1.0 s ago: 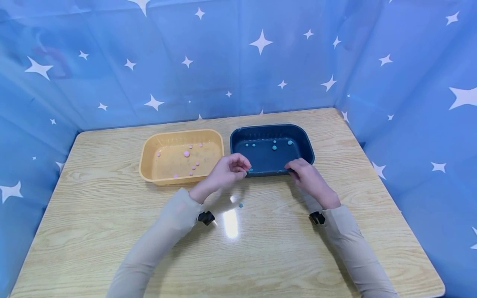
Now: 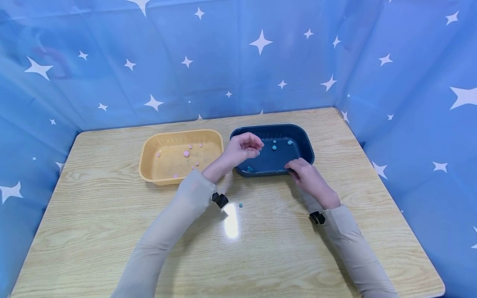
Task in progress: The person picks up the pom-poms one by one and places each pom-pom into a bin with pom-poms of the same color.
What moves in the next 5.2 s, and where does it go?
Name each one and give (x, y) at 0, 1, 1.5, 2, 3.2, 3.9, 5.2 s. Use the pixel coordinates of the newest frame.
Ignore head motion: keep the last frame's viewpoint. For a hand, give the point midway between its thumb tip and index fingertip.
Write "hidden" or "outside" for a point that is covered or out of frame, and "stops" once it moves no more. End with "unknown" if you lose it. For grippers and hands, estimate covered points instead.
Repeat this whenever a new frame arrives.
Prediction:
small teal pom-pom: (260, 151) (274, 136) hidden hidden hidden hidden hidden
left hand: (266, 148) (281, 132) (286, 127) (287, 125) (277, 129) (271, 145) (259, 193)

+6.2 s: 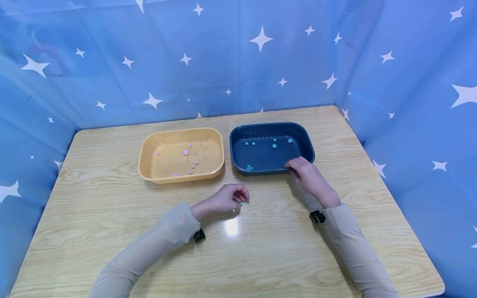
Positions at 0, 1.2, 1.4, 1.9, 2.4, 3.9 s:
small teal pom-pom: (241, 204) (241, 204) (242, 204) (242, 204) (246, 196) (254, 159)
left hand: (248, 203) (248, 203) (248, 204) (249, 204) (253, 196) (262, 157)

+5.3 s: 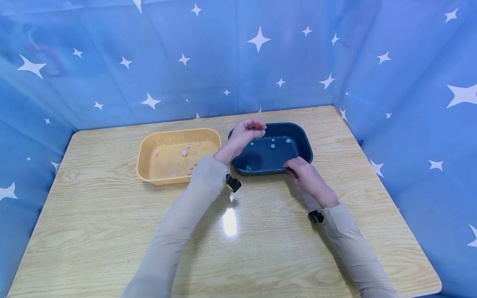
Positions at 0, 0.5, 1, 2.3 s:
left hand: (271, 129) (275, 122) (277, 118) (257, 126)

